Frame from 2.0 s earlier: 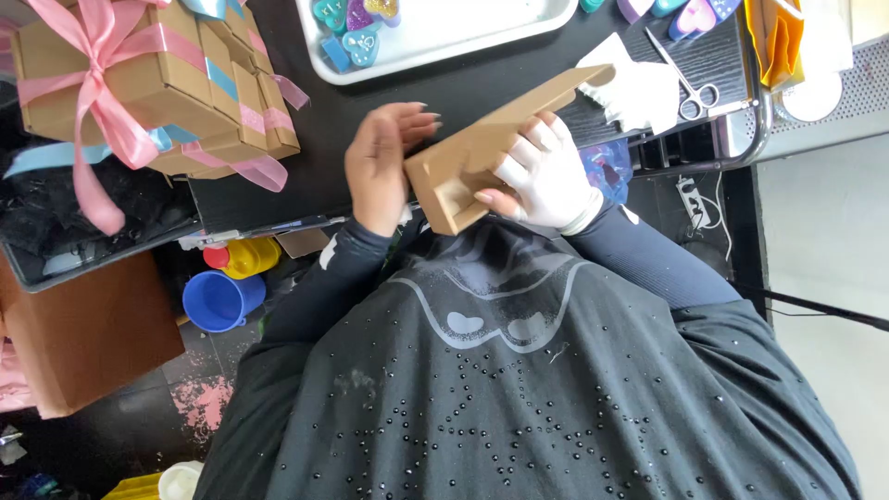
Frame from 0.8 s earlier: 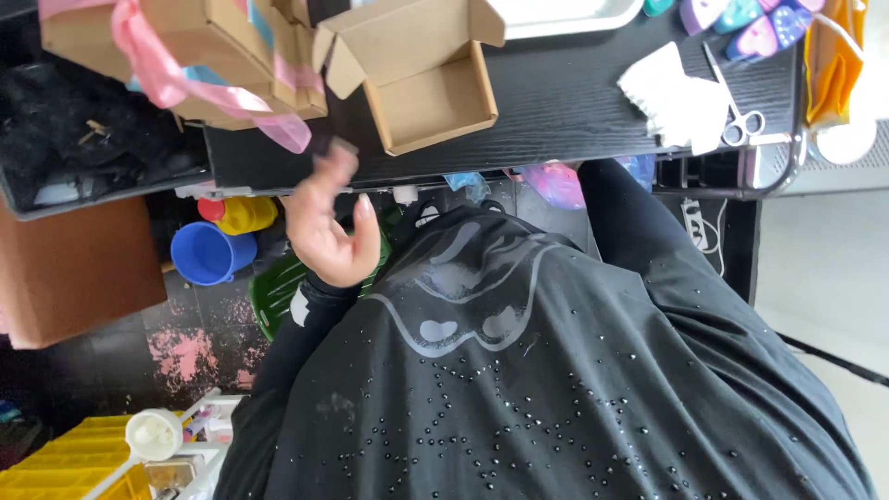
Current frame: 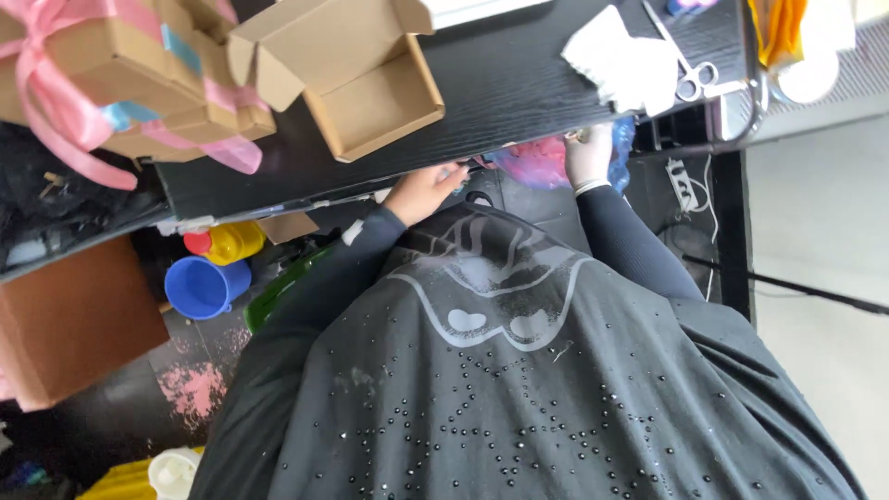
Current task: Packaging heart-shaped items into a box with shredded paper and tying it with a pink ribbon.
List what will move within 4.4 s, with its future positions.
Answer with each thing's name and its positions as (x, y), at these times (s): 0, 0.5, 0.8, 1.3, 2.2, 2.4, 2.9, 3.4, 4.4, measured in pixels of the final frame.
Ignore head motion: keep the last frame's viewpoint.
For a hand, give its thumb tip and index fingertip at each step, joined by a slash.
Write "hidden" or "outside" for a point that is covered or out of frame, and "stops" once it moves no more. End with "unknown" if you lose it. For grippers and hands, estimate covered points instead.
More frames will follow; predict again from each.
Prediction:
bunch of black and white shredded paper: (575, 136) (548, 156) (556, 151) (572, 142) (604, 123) (577, 138) (599, 138) (609, 127) (583, 156)
left hand: (462, 174)/(463, 160) (550, 122)/(565, 133) (558, 157)/(563, 138) (504, 138)/(515, 154) (539, 127)/(547, 138) (570, 112)/(582, 128) (596, 97)/(607, 104) (618, 90)/(629, 95) (575, 124)/(584, 128)
right hand: (571, 134)/(570, 133) (562, 160)/(557, 150) (545, 162)/(567, 131) (552, 126)/(554, 117) (598, 132)/(600, 110) (586, 143)/(591, 125) (616, 142)/(630, 130) (602, 144)/(636, 111) (593, 166)/(604, 157)

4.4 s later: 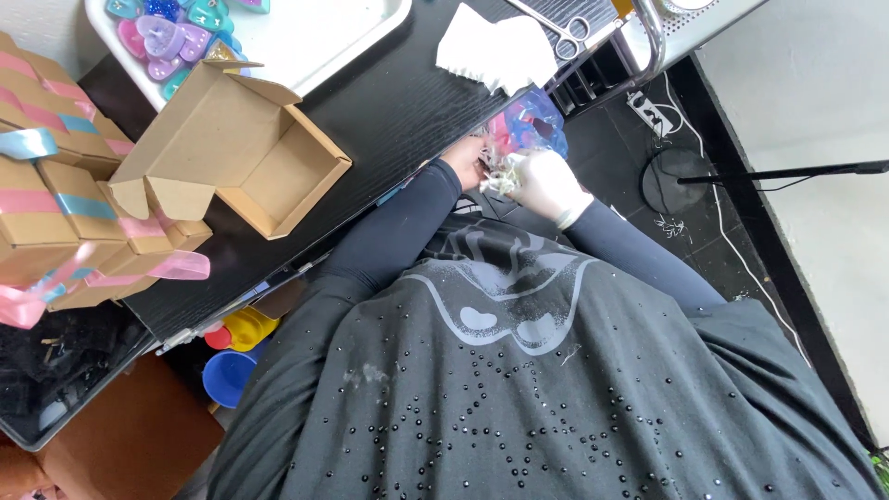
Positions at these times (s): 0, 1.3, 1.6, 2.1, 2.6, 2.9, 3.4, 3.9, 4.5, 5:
bunch of black and white shredded paper: (501, 171) (495, 159) (558, 169) (606, 160) (555, 164) (558, 171) (472, 192) (391, 210) (319, 243) (312, 199)
left hand: (492, 138)/(502, 139) (472, 108)/(481, 115) (463, 90)/(474, 92) (472, 98)/(475, 99) (463, 129)/(460, 116) (463, 118)/(460, 110) (463, 134)/(500, 150) (393, 203)/(389, 162) (233, 225)/(274, 131) (223, 188)/(269, 117)
right hand: (502, 186)/(511, 174) (478, 179)/(484, 158) (551, 163)/(558, 155) (645, 146)/(601, 141) (561, 151)/(539, 145) (560, 158)/(546, 153) (472, 212)/(468, 171) (431, 240)/(422, 176) (346, 230)/(288, 210) (354, 211)/(297, 205)

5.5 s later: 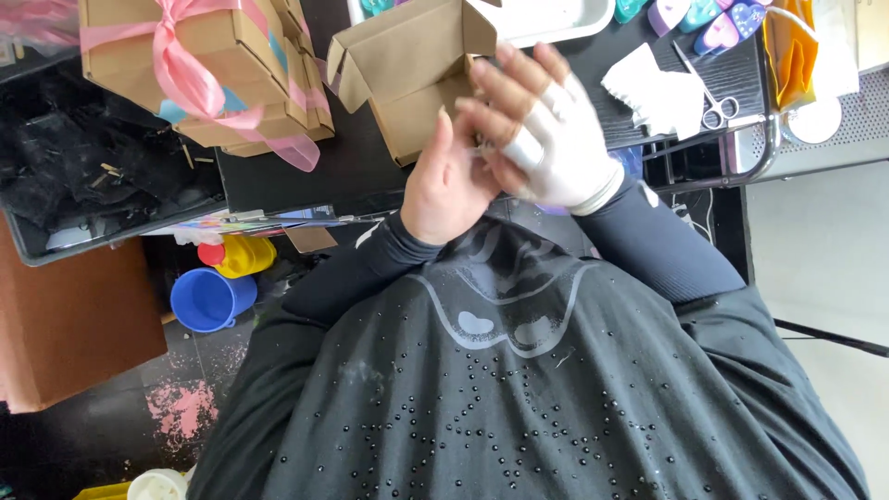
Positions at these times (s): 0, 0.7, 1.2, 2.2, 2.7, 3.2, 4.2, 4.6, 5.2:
open cardboard box: (417, 81) (437, 67) (478, 106) (473, 98) (476, 99) (474, 97) (471, 98) (478, 84) (478, 86)
bunch of black and white shredded paper: (479, 150) (473, 100) (488, 126) (470, 122) (477, 118) (479, 120) (471, 124) (475, 104) (473, 102)
left hand: (447, 119)/(486, 74) (488, 138)/(499, 71) (477, 168)/(487, 150) (483, 191)/(458, 155) (484, 192)/(465, 157) (479, 188)/(462, 156) (478, 184)/(451, 154) (484, 182)/(457, 134) (474, 163)/(445, 134)
right hand: (489, 149)/(465, 100) (490, 156)/(491, 142) (511, 181)/(517, 159) (498, 193)/(499, 142) (498, 194)/(484, 156) (504, 177)/(502, 141) (494, 189)/(507, 152) (488, 186)/(510, 121) (475, 178)/(473, 136)

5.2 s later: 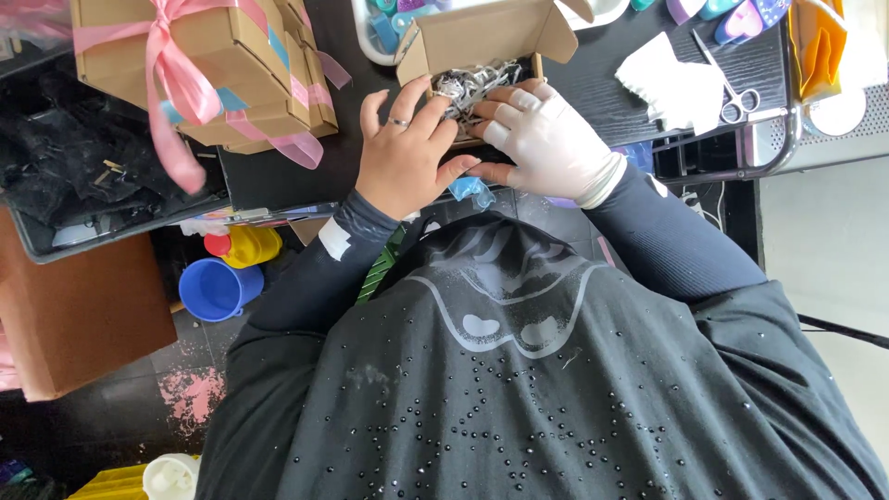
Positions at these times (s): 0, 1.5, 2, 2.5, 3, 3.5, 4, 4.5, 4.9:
open cardboard box: (481, 78) (488, 85) (491, 79) (493, 98) (418, 153) (386, 133) stops
bunch of black and white shredded paper: (475, 94) (477, 107) (489, 103) (490, 115) (423, 167) (383, 139) stops
left hand: (476, 158)/(446, 127) (464, 162)/(447, 153) (486, 157)/(456, 121) (468, 162)/(466, 148) (403, 190)/(409, 185) (375, 184)/(374, 177) stops
right hand: (477, 174)/(475, 130) (492, 167)/(499, 139) (514, 168)/(527, 136) (536, 156)/(550, 123) (522, 158)/(528, 144) (434, 24)/outside (470, 10)/outside (406, 1)/outside outside

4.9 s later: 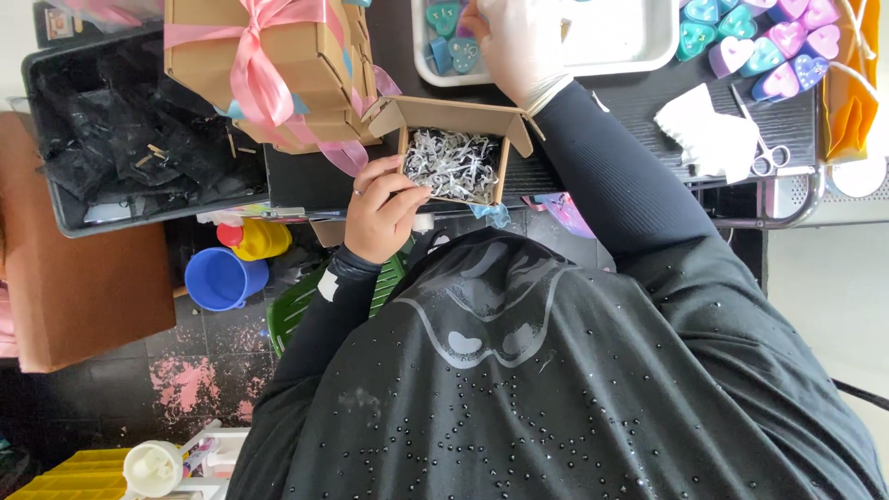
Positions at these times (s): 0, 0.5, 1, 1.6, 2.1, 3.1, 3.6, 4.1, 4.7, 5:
open cardboard box: (453, 150) (502, 129) (563, 115) (547, 108) (590, 115) stops
purple glitter heart with mint base: (467, 21) (585, 118) (600, 150) (600, 150) (600, 150) (602, 188) (582, 174) (609, 203) (600, 206) (580, 207)
teal heart: hidden hidden hidden hidden (645, 149) (675, 154) stops
white tissue: (708, 133) (708, 133) (708, 133) (708, 133) (708, 133) (672, 178) (615, 220) (629, 194) (629, 240) (629, 243)
left hand: (423, 197)/(426, 189) (451, 182)/(453, 175) (484, 165)/(487, 156) (483, 164)/(479, 142) (590, 181)/(591, 133) (594, 206)/(612, 162) (576, 212)/(584, 169) (609, 228)/(607, 176) (593, 229)/(579, 206) (577, 240)/(594, 180)
right hand: (460, 23)/(470, 15) (607, 117)/(605, 117) (705, 89)/(707, 84) (723, 55)/(719, 50) (639, 154)/(646, 148) (670, 173)/(670, 161) (580, 225)/(596, 209) (647, 203)/(612, 161) (617, 216)/(579, 201) (593, 220)/(571, 201)

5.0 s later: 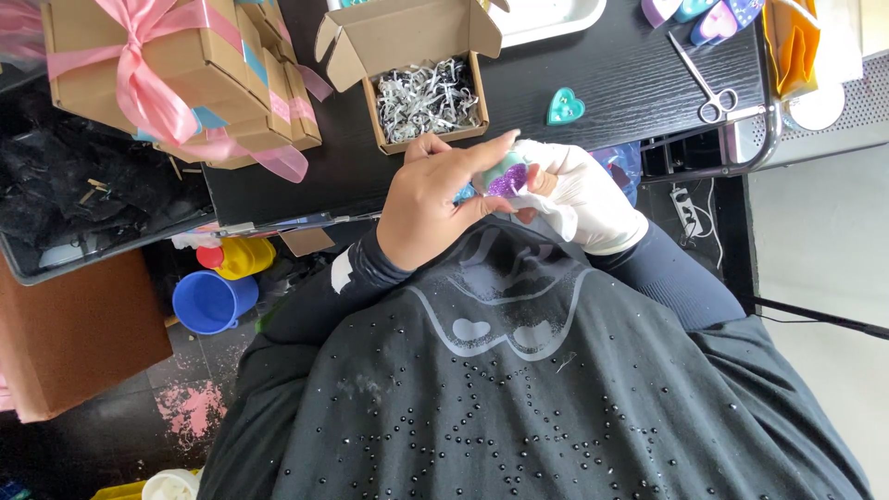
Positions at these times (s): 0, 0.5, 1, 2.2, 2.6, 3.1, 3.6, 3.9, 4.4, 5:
purple glitter heart with mint base: (504, 176) (476, 151) (470, 146) (422, 97) (424, 98) (414, 93) stops
teal heart: (565, 107) (565, 107) (565, 107) (565, 107) (563, 102) (509, 173) (496, 201) (498, 207) (501, 199) (497, 182)
white tissue: (549, 206) (520, 214) (512, 175) (577, 130) (573, 126) (545, 179) (563, 149) (522, 189) (540, 181) (531, 165)
left hand: (508, 211)/(509, 146) (494, 185)/(480, 124) (474, 177)/(469, 121) (416, 105)/(418, 77) (416, 104)/(416, 74) (497, 188)/(507, 133) (485, 212)/(499, 180) (484, 213)/(487, 188) (493, 212)/(497, 183) (497, 198)/(493, 162)
right hand: (518, 187)/(498, 172) (518, 209)/(530, 208) (508, 188)/(480, 150) (539, 134)/(589, 82) (540, 121)/(579, 89) (496, 200)/(514, 149) (548, 163)/(547, 134) (520, 215)/(509, 190) (520, 215)/(526, 181) (505, 193)/(503, 149)

